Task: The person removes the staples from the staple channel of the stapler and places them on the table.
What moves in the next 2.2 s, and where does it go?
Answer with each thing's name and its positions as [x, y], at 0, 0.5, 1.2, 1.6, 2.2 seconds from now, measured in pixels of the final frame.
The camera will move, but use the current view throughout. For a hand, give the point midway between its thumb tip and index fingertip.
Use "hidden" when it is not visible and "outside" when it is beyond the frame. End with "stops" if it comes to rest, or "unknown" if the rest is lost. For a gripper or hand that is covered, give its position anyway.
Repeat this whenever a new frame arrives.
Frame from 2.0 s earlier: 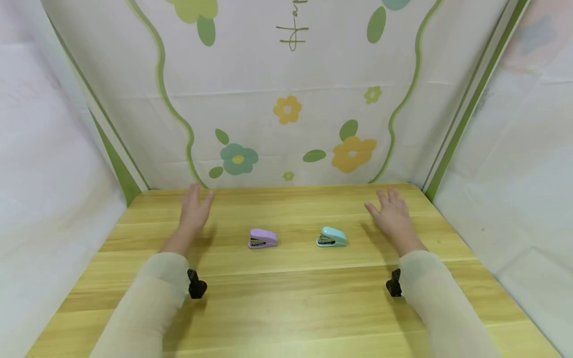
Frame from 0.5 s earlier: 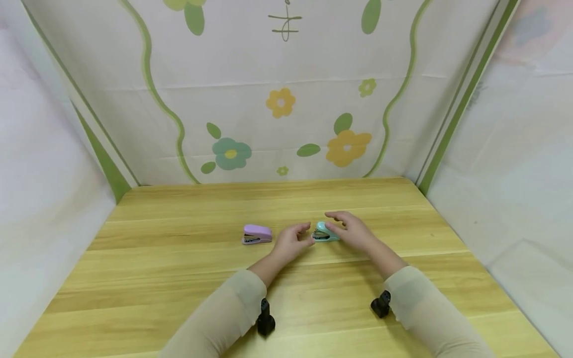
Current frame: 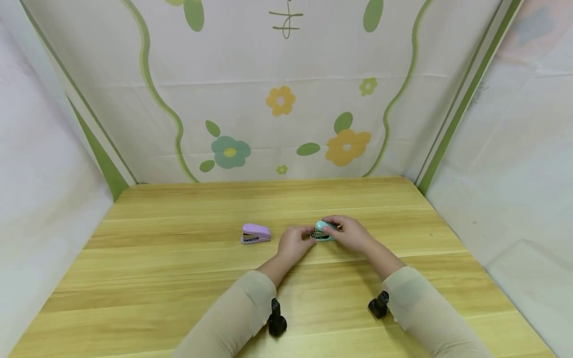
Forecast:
right hand: [322, 225] [322, 227] [328, 223] [328, 222] [340, 219]

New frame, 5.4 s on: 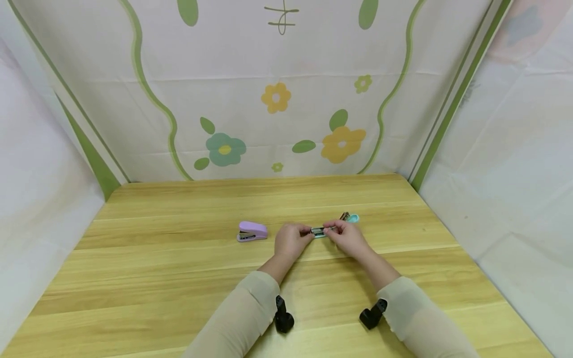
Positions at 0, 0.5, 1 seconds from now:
mint green stapler: [321, 232] [346, 220] [346, 220]

